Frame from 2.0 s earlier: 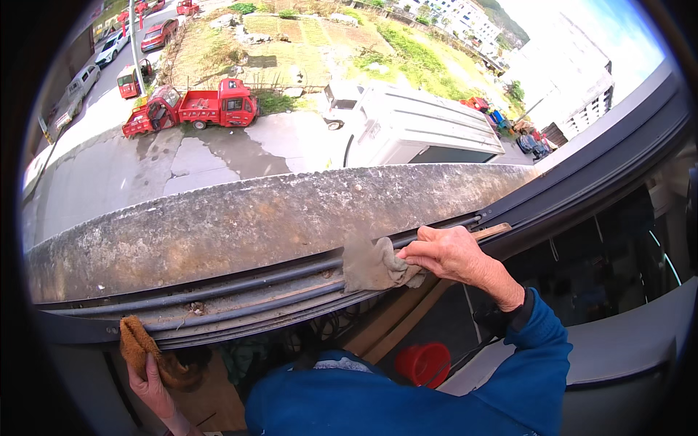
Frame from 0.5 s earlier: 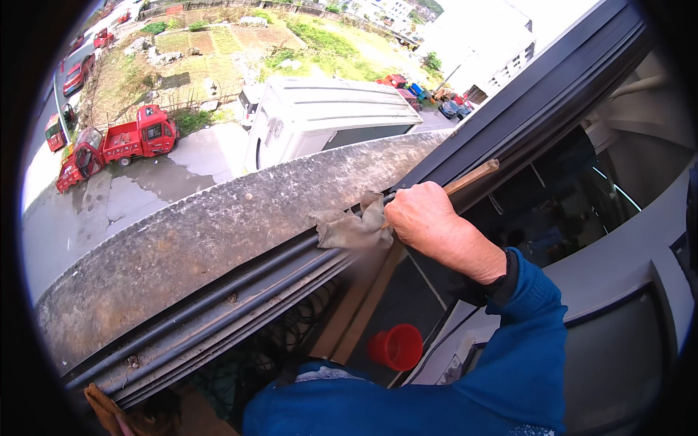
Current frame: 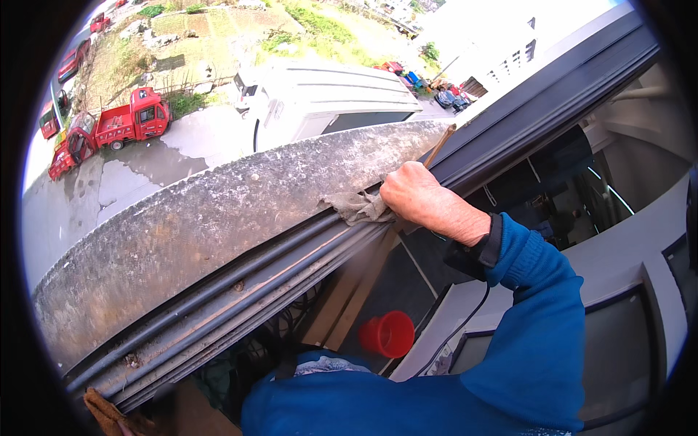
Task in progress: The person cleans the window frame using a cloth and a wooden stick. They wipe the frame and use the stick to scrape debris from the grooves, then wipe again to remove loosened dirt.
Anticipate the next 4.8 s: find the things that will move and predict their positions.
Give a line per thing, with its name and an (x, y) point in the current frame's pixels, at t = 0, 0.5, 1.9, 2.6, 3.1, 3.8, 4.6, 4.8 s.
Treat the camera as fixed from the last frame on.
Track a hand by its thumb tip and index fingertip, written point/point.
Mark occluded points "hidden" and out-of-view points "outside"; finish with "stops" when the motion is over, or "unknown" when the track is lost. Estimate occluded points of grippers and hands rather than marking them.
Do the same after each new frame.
grey cloth: (358, 207) (356, 212) (208, 316) (192, 301) (294, 226) (302, 225) (376, 206) (408, 197)
wooden stick: (425, 167) (437, 177) (302, 286) (347, 226) (419, 199) (423, 254) (418, 270) (419, 277)
orange-brown cloth: (111, 415) (117, 420) (114, 426) (107, 416) (117, 421) (75, 342) stops
left hand: (114, 415)/(95, 404) (121, 421)/(106, 413) unknown
right hand: (398, 202)/(401, 200) (391, 219)/(397, 214) (247, 339)/(249, 326) (258, 306)/(237, 285) (368, 212)/(356, 191) (396, 255)/(389, 243) (402, 267)/(395, 261) (407, 274)/(401, 269)

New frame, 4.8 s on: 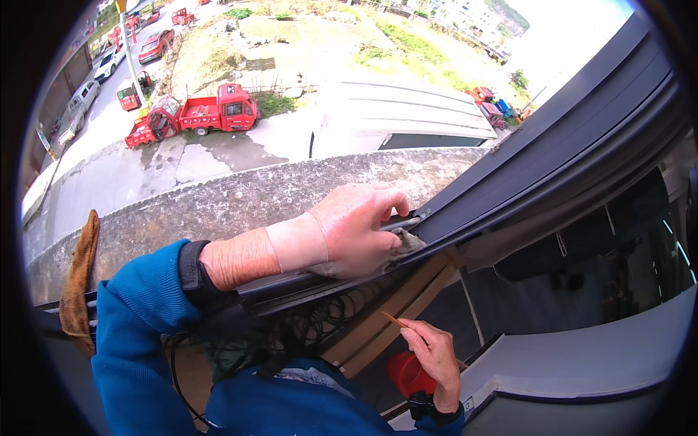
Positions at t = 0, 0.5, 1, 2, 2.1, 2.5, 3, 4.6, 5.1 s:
grey cloth: (399, 244) (404, 242) (377, 255) (242, 287) (212, 297) (232, 295) (215, 296) hidden (309, 270)
wooden stick: (420, 337) (469, 332) (474, 234) (368, 221) (315, 219) (380, 240) (353, 247) (450, 234) (411, 226)
left hand: (393, 242)/(395, 225) (385, 273)/(384, 260) (342, 282)/(367, 258) (197, 308)/(201, 300) (174, 321)/(178, 314) (197, 331)/(202, 321) (176, 337)/(177, 326) (365, 270)/(373, 258) (284, 290)/(293, 284)
right hand: (406, 331)/(402, 322) (432, 326)/(434, 311) (407, 254)/(415, 252) (296, 278)/(316, 270) (268, 287)/(278, 279) (306, 287)/(320, 280) (268, 291)/(290, 281) (391, 256)/(398, 257) (335, 265)/(351, 257)

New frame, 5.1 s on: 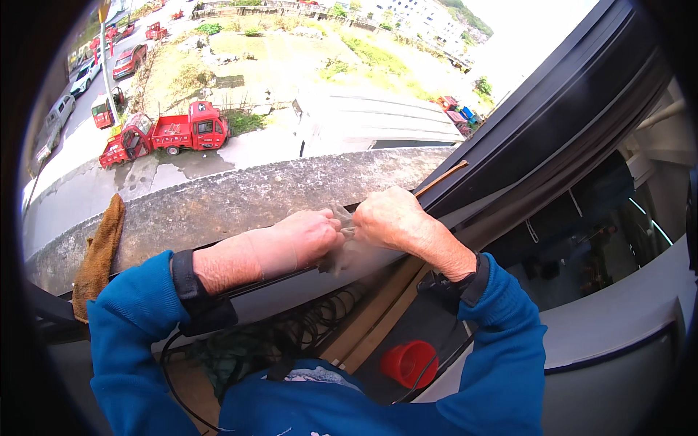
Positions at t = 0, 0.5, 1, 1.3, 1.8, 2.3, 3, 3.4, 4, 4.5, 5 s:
grey cloth: (342, 234) (234, 273) (272, 261) (404, 207) hidden hidden (267, 266) (256, 253) (393, 219) (268, 254) (311, 187)
wooden stick: (417, 195) (331, 248) (495, 253) (516, 265) (418, 215) (382, 193) (319, 214) (420, 268) (444, 317) (437, 292) (417, 286)
left hand: (320, 255)/(328, 249) (210, 295)/(220, 285) (300, 236)/(298, 234) (400, 174)/(403, 170) (366, 226)/(380, 208) (363, 218)/(379, 209) (253, 259)/(270, 254) (230, 222)/(232, 217) (382, 222)/(374, 214) (246, 276)/(246, 263) (300, 186)/(301, 182)
right hand: (362, 230)/(372, 225) (273, 277)/(273, 270) (465, 245)/(467, 231) (494, 254)/(497, 243) (392, 220)/(403, 218) (368, 209)/(378, 208) (275, 248)/(283, 243) (369, 270)/(372, 265) (421, 312)/(417, 305) (415, 298)/(410, 289) (388, 294)/(380, 286)

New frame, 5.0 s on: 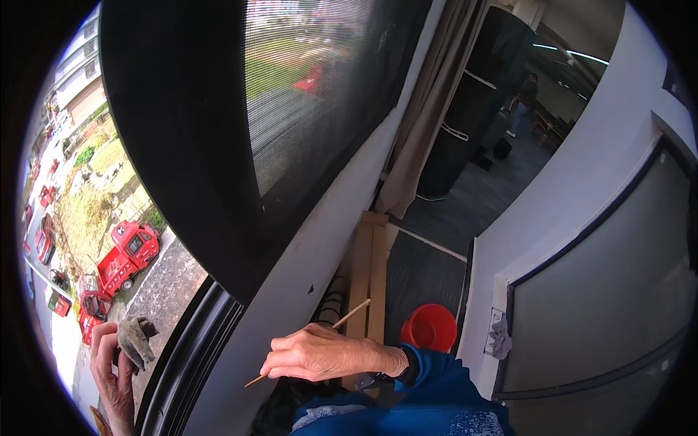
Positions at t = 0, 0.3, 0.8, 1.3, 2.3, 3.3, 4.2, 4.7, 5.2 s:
grey cloth: (135, 340) (161, 322) (203, 294) (125, 370) (146, 434) outside outside (164, 390) (168, 398)
wooden stick: (309, 342) (349, 338) (345, 352) (330, 353) (318, 337) (255, 369) (211, 308) (198, 343) (172, 321)
left hand: (127, 350)/(126, 345) (213, 268)/(213, 250) (186, 313)/(192, 300) (112, 367)/(111, 357) outside outside unknown
right hand: (275, 378)/(268, 369) (309, 363)/(301, 353) (301, 375)/(300, 368) (308, 371)/(298, 363) (303, 352)/(294, 345) (250, 383)/(237, 377) (209, 311)/(206, 301) (196, 355)/(180, 350) (175, 362)/(177, 354)

